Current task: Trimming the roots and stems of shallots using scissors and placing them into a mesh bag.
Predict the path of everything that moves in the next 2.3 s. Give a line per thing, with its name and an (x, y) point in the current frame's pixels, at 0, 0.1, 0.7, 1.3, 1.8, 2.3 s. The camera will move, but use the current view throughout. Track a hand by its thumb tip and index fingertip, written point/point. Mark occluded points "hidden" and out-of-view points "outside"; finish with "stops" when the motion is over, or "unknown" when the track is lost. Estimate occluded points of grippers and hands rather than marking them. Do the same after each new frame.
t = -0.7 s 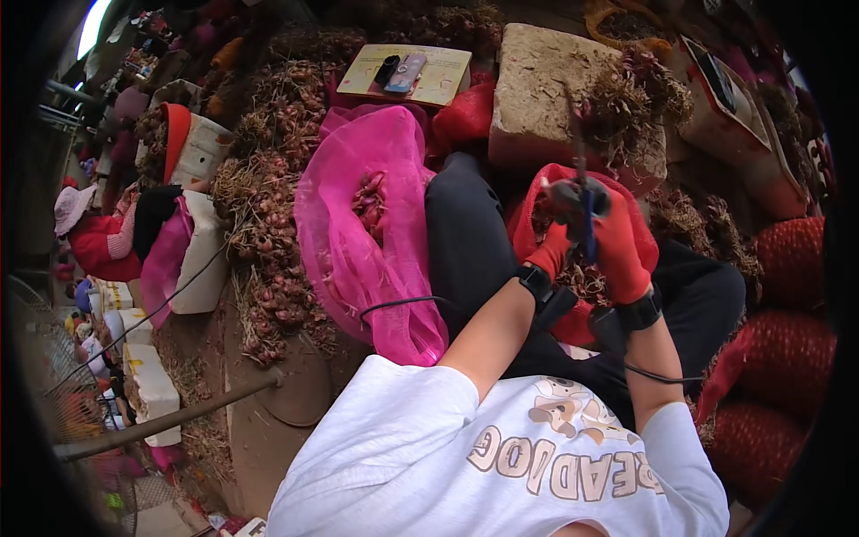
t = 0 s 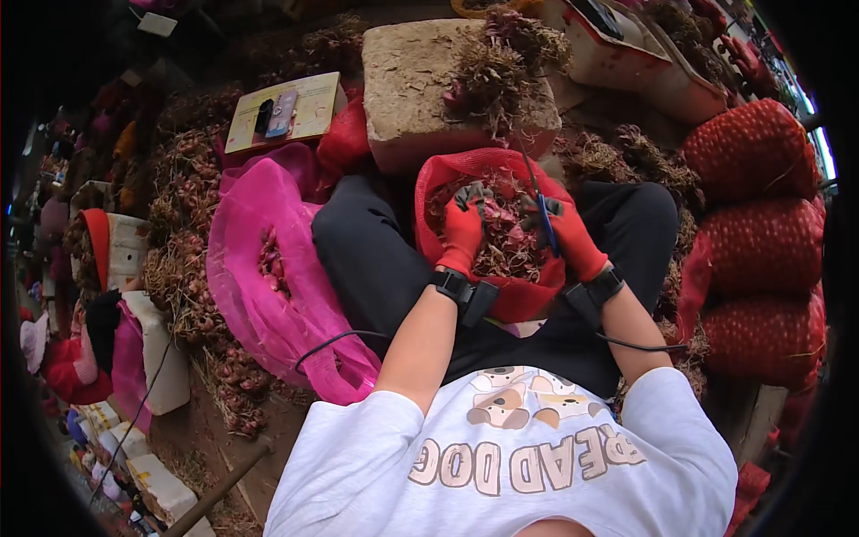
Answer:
blue-handled scissors: (541, 204) (525, 210) (529, 196) (545, 187) (546, 195) (521, 215)
purple-red shallot: hidden (481, 207) (498, 202) (495, 201) (508, 209) (475, 190)
left hand: (473, 194)/(480, 189) (478, 198)/(481, 192) (505, 215)/(499, 185) (504, 211)/(495, 179) (499, 203)/(507, 200) (471, 188)/(476, 180)
right hand: (532, 210)/(522, 205) (518, 218)/(509, 215) (517, 199)/(511, 194) (530, 192)/(524, 186) (528, 200)/(521, 194) (519, 232)/(537, 217)

